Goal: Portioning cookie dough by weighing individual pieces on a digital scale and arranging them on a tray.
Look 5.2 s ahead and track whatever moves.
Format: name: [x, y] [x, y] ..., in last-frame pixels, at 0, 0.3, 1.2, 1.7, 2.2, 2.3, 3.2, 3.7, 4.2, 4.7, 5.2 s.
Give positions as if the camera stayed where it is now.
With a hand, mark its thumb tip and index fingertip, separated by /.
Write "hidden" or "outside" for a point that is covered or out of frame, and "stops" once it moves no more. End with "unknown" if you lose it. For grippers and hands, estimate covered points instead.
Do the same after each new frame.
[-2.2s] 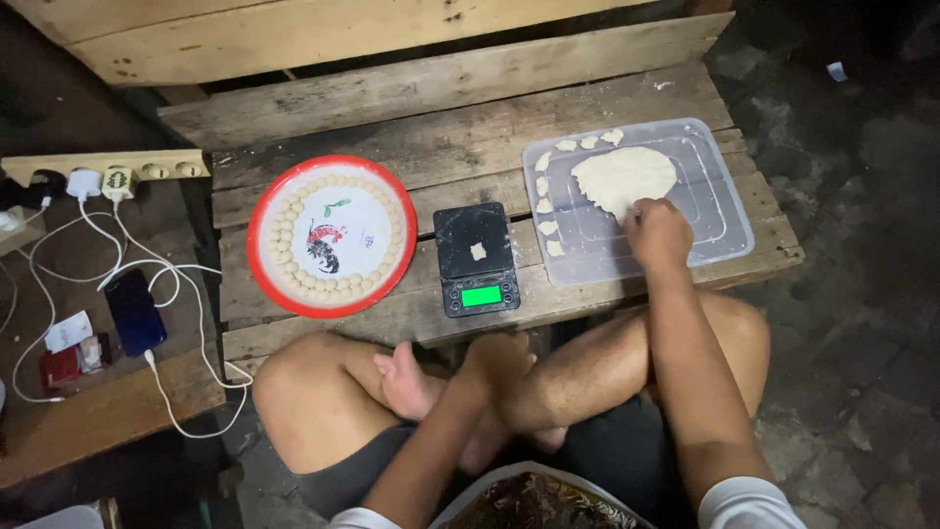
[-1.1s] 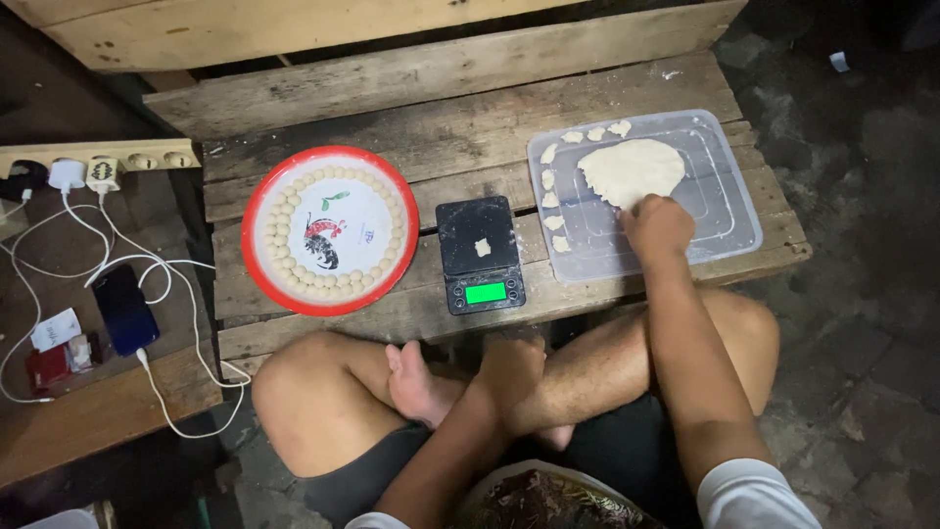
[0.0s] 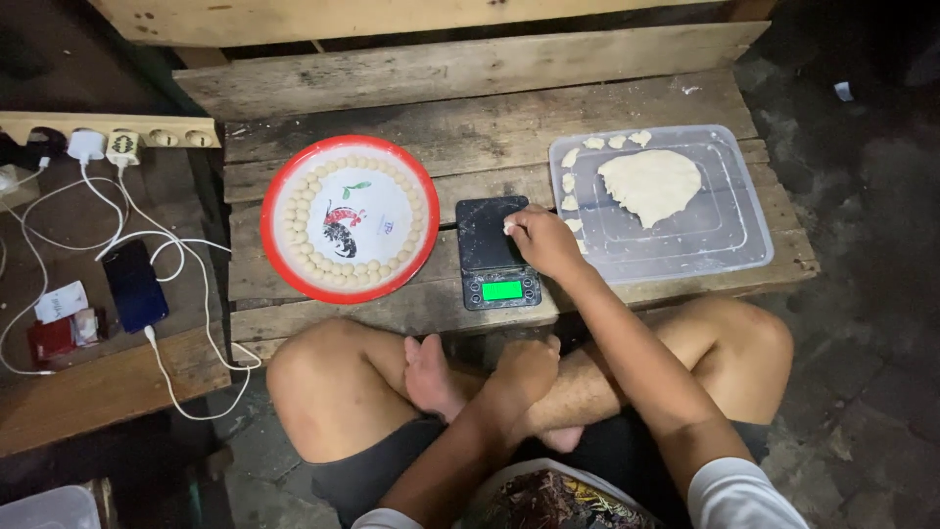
left hand: [550, 355]/[547, 344] [554, 356]/[548, 345] [565, 403]/[578, 354] [616, 321]/[612, 309] [615, 325]/[610, 311] [616, 327]/[612, 308] [595, 281]/[593, 291] [578, 267]/[580, 257] [542, 251]/[536, 252] [494, 233]/[492, 238] [485, 222]/[488, 219]
right hand: [512, 230]/[507, 230] [512, 236]/[511, 236] [648, 223]/[659, 224] [644, 223]/[655, 222] [648, 222]/[656, 224] [647, 221]/[656, 225] [628, 240]/[632, 234] [606, 234]/[596, 248] [582, 240]/[580, 232] stops

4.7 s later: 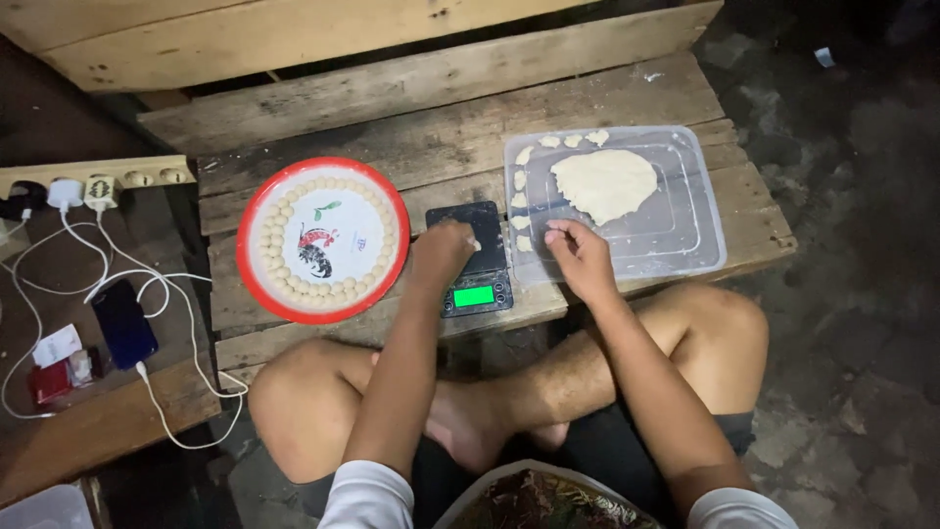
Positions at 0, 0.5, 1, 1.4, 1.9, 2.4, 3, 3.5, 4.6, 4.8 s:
left hand: [466, 241]/[465, 246] [454, 232]/[457, 229] [474, 239]/[474, 239] [473, 240]/[471, 239] [455, 229]/[455, 228] [481, 235]/[468, 219] [501, 265]/[486, 236] [469, 237]/[462, 228] [471, 252]/[470, 245] [472, 255]/[473, 244]
right hand: [551, 239]/[550, 228] [547, 239]/[548, 231] [530, 253]/[526, 247] [495, 266]/[483, 247] [490, 273]/[479, 247] [507, 246]/[497, 237] [511, 251]/[504, 255] [583, 212]/[587, 209] [621, 204]/[624, 198] [619, 205]/[621, 196]

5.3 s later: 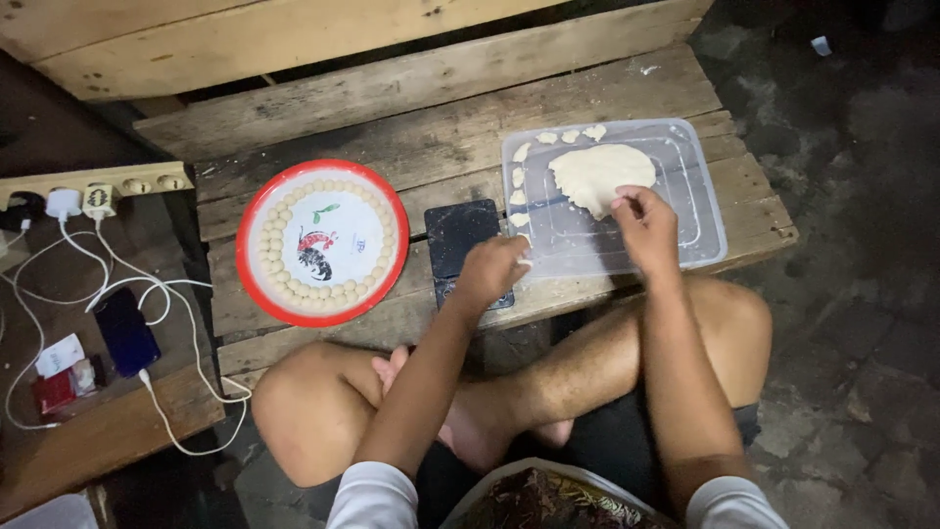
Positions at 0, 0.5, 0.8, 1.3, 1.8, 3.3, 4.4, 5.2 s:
small dough piece: hidden hidden hidden hidden hidden [619, 220] [540, 247] [481, 238]
left hand: [523, 268]/[523, 257] [532, 259]/[527, 261] [522, 296]/[527, 266] [527, 294]/[530, 265] [574, 296]/[577, 280] [589, 320]/[601, 270] [542, 243]/[542, 245] [479, 239]/[477, 228]
right hand: [618, 203]/[620, 194] [610, 211]/[610, 206] [611, 211]/[612, 205] [621, 213]/[619, 207] [597, 224]/[605, 211] [622, 219]/[622, 214] [546, 255]/[554, 224] [572, 217]/[577, 207]

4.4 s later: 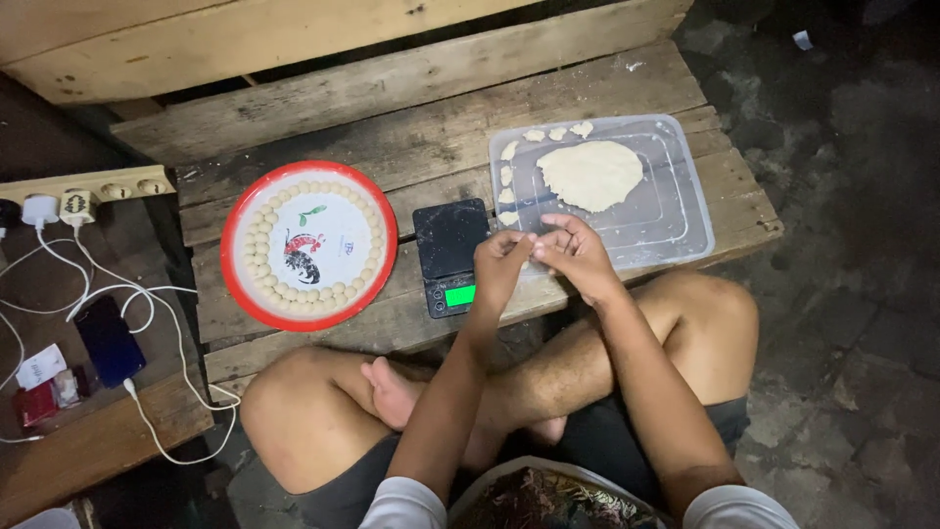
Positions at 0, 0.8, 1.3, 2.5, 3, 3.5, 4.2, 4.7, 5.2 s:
small dough piece: [532, 244] [472, 235] [466, 248] [457, 246] [457, 246] [457, 246] [458, 256] [507, 249] [541, 243]
left hand: [533, 240]/[533, 242] [470, 237]/[468, 225] [456, 242]/[451, 241] unknown
right hand: [537, 252]/[545, 221] [563, 213]/[568, 203] [568, 211]/[571, 204] [586, 220]/[595, 207] [574, 216]/[574, 208] [583, 201]/[575, 209] [572, 205]/[565, 217] [503, 266]/[501, 248] [547, 248]/[544, 247]

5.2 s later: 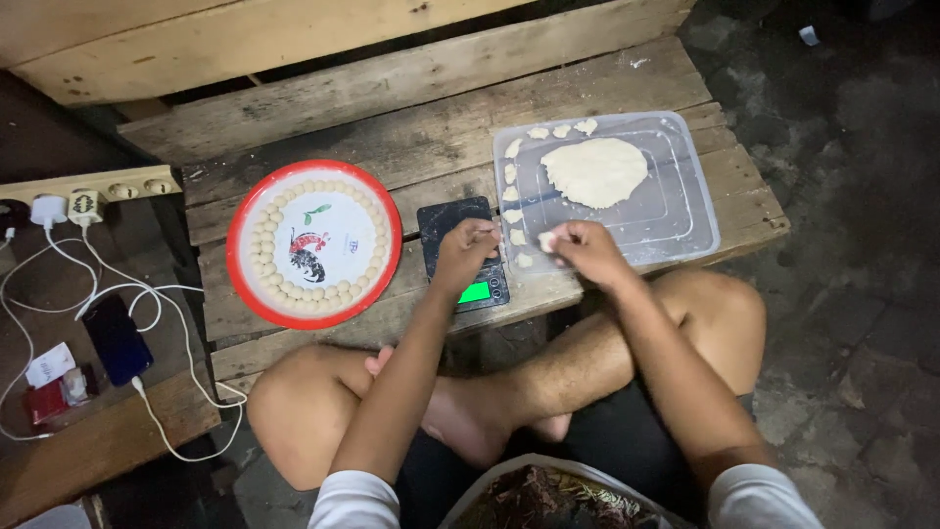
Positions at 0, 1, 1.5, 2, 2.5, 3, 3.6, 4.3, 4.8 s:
small dough piece: hidden hidden hidden hidden hidden [577, 214] [529, 245] [466, 242] [464, 242]
left hand: [499, 237]/[495, 226] [525, 264]/[522, 263] [567, 304]/[568, 289] [565, 306]/[567, 291] [563, 306]/[565, 293] [562, 308]/[556, 305] [523, 246]/[521, 243] [460, 241]/[463, 238] [437, 217]/[437, 217]
right hand: [552, 246]/[549, 245] [579, 231]/[580, 226] [583, 199]/[593, 198] [588, 201]/[591, 196] [593, 211]/[591, 211] [589, 214]/[593, 193] [536, 239]/[535, 226] [562, 215]/[560, 208] [593, 217]/[594, 209]

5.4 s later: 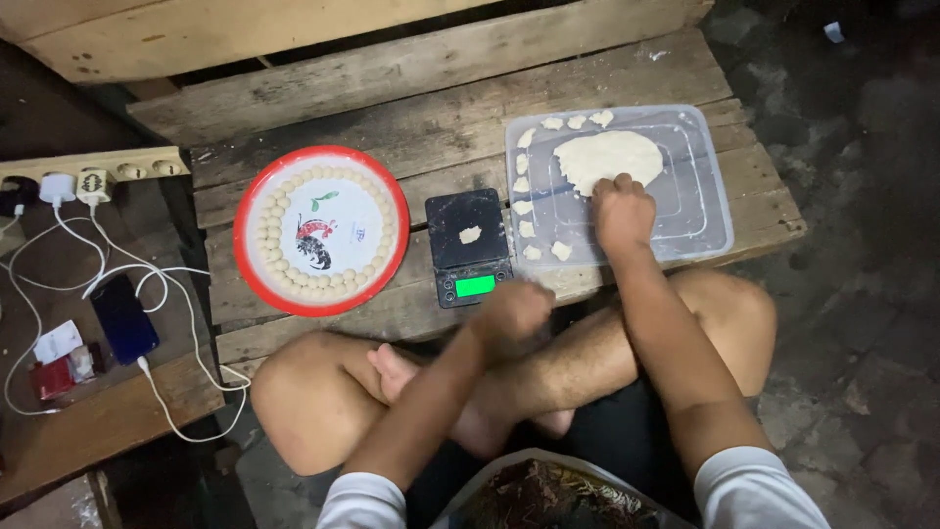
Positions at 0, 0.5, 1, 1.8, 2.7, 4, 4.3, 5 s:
left hand: [547, 311]/[539, 308] [557, 319]/[546, 277] [558, 319]/[547, 275] [563, 322]/[558, 297] [563, 323]/[551, 318] [560, 321]/[547, 325] [560, 321]/[544, 329] [528, 367]/[513, 360]
right hand: [597, 196]/[606, 195] [598, 199]/[602, 200] [548, 210]/[542, 212] [517, 198]/[524, 194] [587, 204]/[593, 207] [477, 225]/[482, 232] [475, 225]/[483, 220] [600, 222]/[602, 211]

